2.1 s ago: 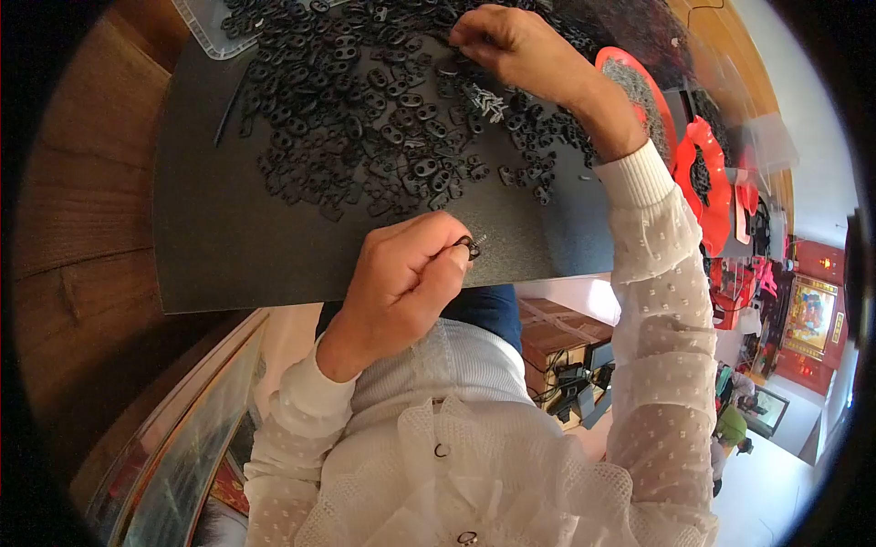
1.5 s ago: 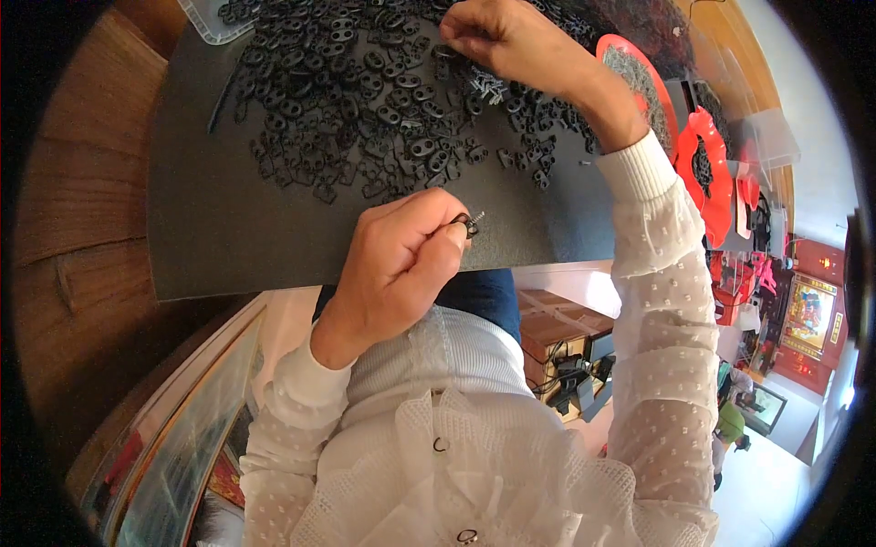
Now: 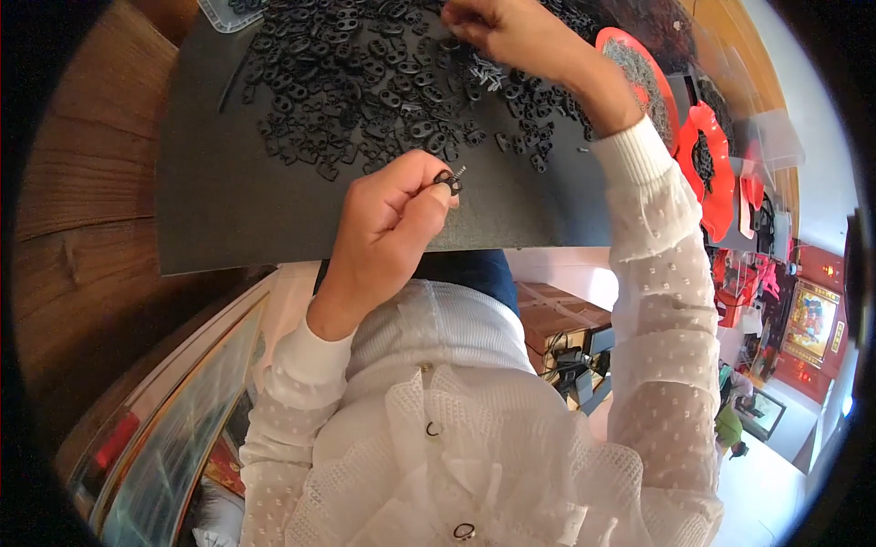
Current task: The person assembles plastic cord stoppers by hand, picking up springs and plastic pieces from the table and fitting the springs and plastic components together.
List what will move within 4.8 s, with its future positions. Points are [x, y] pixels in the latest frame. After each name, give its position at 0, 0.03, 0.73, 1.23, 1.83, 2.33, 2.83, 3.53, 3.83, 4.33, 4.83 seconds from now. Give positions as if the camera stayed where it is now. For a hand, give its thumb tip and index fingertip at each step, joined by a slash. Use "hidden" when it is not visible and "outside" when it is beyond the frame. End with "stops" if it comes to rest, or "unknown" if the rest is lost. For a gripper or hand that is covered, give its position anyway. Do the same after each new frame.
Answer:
black plastic plunger with spring: [448, 182] [450, 183] [449, 191] [451, 190] [452, 190] [455, 197] [421, 174] [438, 198] [450, 198] [451, 192] [455, 191]
black oval cord stopper shell: hidden hidden hidden [482, 109] [490, 118] [487, 165] [447, 191] [477, 185] [476, 187] [479, 175] [472, 186]
left hand: [441, 195]/[445, 204] [442, 194]/[445, 204] [440, 197]/[445, 208] [440, 199]/[444, 207] [442, 200]/[445, 207] [442, 194]/[453, 210] [402, 171]/[428, 183] [416, 184]/[427, 209] [439, 196]/[438, 220] [437, 196]/[440, 221] [445, 199]/[448, 220]
right hand: [473, 28]/[463, 21] [478, 31]/[468, 24] [518, 93]/[515, 84] [516, 107]/[506, 91] [498, 113]/[495, 94] [485, 146]/[477, 155] [463, 209]/[439, 173] [489, 180]/[480, 198] [487, 182]/[481, 201] [490, 173]/[483, 191] [484, 186]/[486, 204]

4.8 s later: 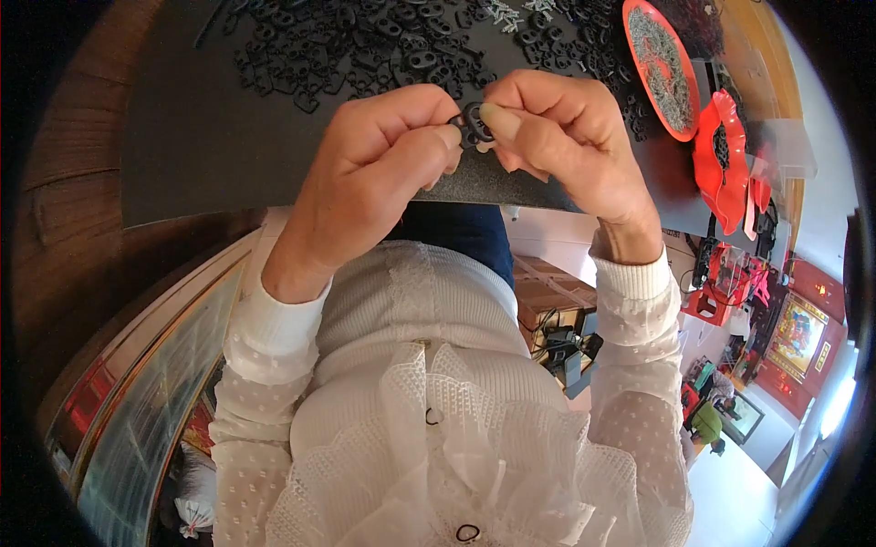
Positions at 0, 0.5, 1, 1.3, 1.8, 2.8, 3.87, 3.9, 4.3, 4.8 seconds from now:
black plastic plunger with spring: [457, 127] [459, 125] [459, 123] [463, 134] [468, 131] [476, 151] [476, 156] [476, 156] hidden hidden
black oval cord stopper shell: [479, 122] [473, 117] [473, 116] [471, 139] [477, 132] [484, 154] stops
left hand: [445, 135]/[447, 161] [449, 131]/[448, 164] [438, 114]/[456, 145] [445, 107]/[443, 156] [449, 122]/[447, 149] [456, 135]/[432, 172] stops
right hand: [493, 122]/[493, 147] [483, 124]/[493, 133] [457, 157]/[478, 102] [461, 172]/[486, 126] [462, 163]/[496, 155] [474, 184]/[501, 151] [473, 192]/[491, 140] [473, 192]/[491, 140] [468, 190]/[502, 163] [454, 186]/[498, 153]

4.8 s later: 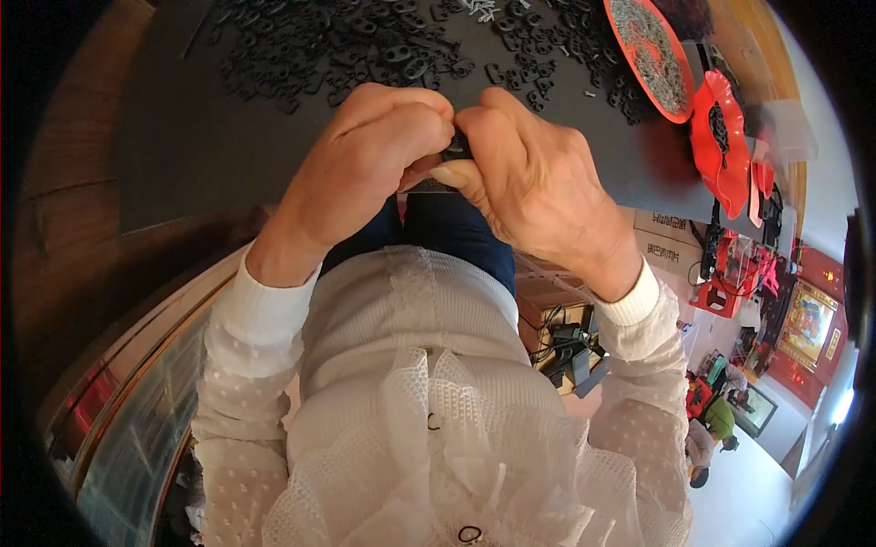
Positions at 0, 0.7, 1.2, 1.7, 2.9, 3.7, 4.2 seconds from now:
left hand: [432, 126]/[411, 162] [439, 139]/[400, 164] [440, 142]/[411, 170] [484, 176]/[454, 156] [411, 124]/[406, 147] [463, 160]/[437, 175] [464, 159]/[433, 173]
right hand: [434, 177]/[477, 140] [439, 176]/[473, 149] [475, 136]/[488, 173] [485, 139]/[495, 182] [515, 81]/[515, 58] [529, 42]/[534, 27] [496, 32]/[485, 14]

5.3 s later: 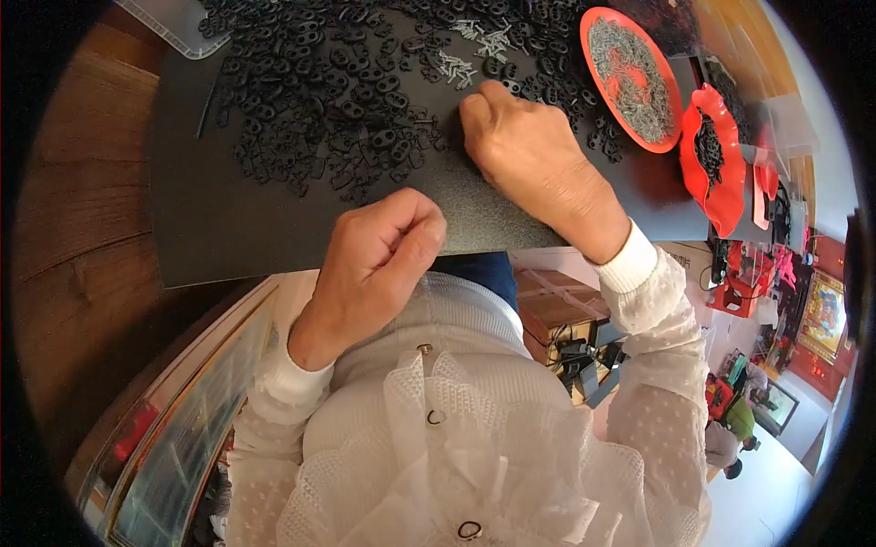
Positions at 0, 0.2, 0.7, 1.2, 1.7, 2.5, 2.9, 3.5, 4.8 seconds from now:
small metal spring: hidden hidden hidden hidden hidden [466, 125] [457, 162] [456, 180] [460, 193]
left hand: [437, 225]/[432, 238] [445, 192]/[449, 218] [438, 179]/[458, 199] [444, 191]/[448, 204] [440, 189]/[446, 198] [434, 178]/[447, 194] [439, 186]/[446, 199] [446, 196]/[447, 205] [449, 206]/[436, 221]
right hand: [485, 132]/[488, 120] [488, 150]/[484, 126] [505, 130]/[492, 101] [501, 83]/[499, 67] [509, 88]/[509, 74] [488, 138]/[481, 132] [468, 156]/[477, 165] [466, 182]/[484, 184] [473, 200]/[476, 192]

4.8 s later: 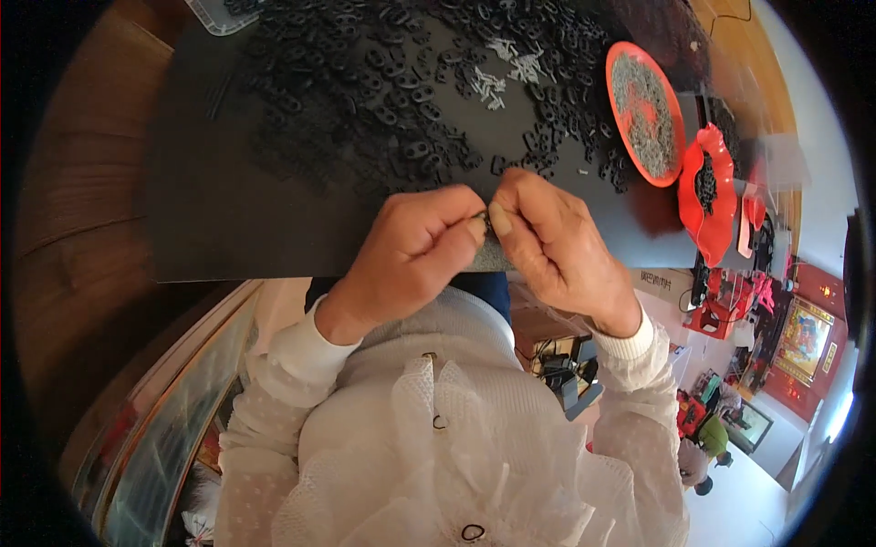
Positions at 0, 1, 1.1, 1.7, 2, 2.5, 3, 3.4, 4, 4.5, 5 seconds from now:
black plastic plunger: [482, 217] [460, 217] [460, 216] [462, 217] [460, 215] [458, 224] [420, 194] [417, 203] [464, 220] [482, 230] [482, 224]
small metal spring: [489, 215] [476, 213] [477, 213] [479, 212] [476, 211] [475, 218] [433, 181] [428, 189] [482, 215] [499, 228] [495, 222]
black oval cord stopper shell: hidden hidden hidden hidden hidden [425, 98] [436, 185] [451, 213] [518, 206] [516, 220] [511, 217]
left hand: [477, 226]/[461, 239] [451, 220]/[446, 228] [451, 221]/[447, 230] [453, 223]/[447, 228] [451, 221]/[449, 229] [443, 228]/[445, 234] [405, 192]/[429, 197] [390, 195]/[423, 207] [452, 213]/[454, 238] [473, 225]/[467, 250] [470, 225]/[468, 242]
right hand: [501, 222]/[505, 215] [432, 9]/[427, 4] [437, 3]/outside [428, 13]/[420, 2] [417, 21]/[422, 9] [429, 84]/[425, 88] [457, 190]/[438, 164] [456, 195]/[447, 203] [528, 183]/[521, 214] [515, 204]/[528, 232] [510, 205]/[519, 225]

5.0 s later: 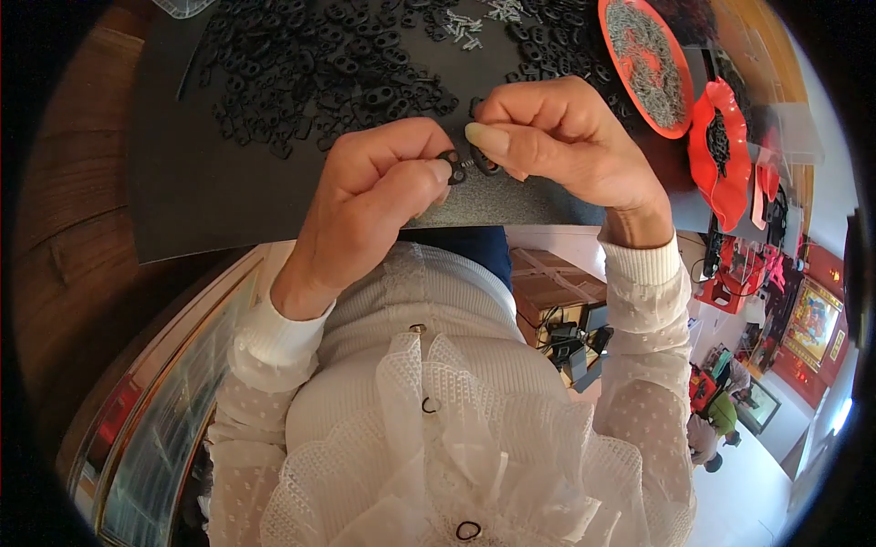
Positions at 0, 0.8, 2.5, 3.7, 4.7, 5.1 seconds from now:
black plastic plunger: [452, 167] [449, 144] [497, 170] hidden hidden hidden
black oval cord stopper shell: [485, 157] [465, 133] [506, 172] [487, 180] [505, 187] [519, 188]
left hand: [437, 169]/[437, 189] [440, 143]/[452, 167] [479, 156]/[490, 178] [467, 167]/[448, 192] [497, 176]/[462, 196] [531, 215]/[489, 197]
right hand: [479, 141]/[497, 167] [462, 143]/[478, 138] [499, 203]/[519, 161] [479, 204]/[509, 182] [521, 168]/[520, 199] [543, 178]/[542, 218]

